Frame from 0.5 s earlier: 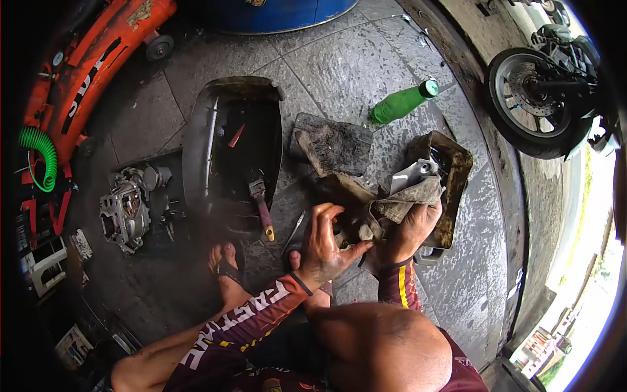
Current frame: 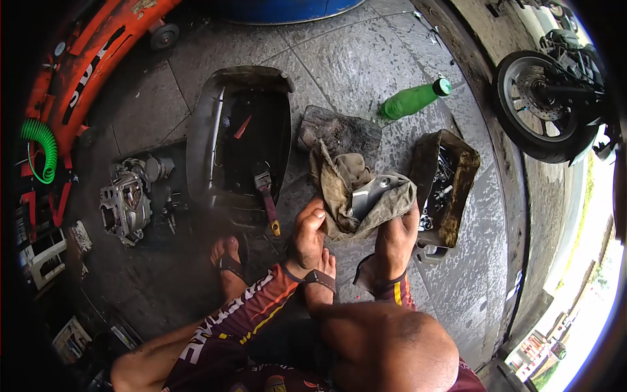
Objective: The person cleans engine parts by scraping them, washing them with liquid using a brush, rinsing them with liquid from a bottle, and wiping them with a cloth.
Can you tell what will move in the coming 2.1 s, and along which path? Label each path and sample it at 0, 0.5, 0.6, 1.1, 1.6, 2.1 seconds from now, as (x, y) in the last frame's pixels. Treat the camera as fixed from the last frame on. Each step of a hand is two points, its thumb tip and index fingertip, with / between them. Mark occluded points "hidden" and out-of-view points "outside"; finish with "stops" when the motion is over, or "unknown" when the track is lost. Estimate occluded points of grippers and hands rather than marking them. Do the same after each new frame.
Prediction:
dirty beige cloth: (355, 196) (363, 206) (368, 208) (339, 207) (344, 223) (366, 215)
small silver metal engine cover: (372, 196) (375, 195) (382, 190) (353, 192) hidden hidden
left hand: (322, 218)/(337, 197) (353, 226)/(347, 189) (362, 234)/(357, 197) (328, 197)/(335, 193) (347, 224)/(346, 220) (353, 214)/(346, 219)
right hand: (388, 198)/(392, 176) (394, 191)/(395, 178) (399, 190)/(401, 176) (359, 201)/(356, 190) (352, 204)/(346, 199) (376, 213)/(386, 197)

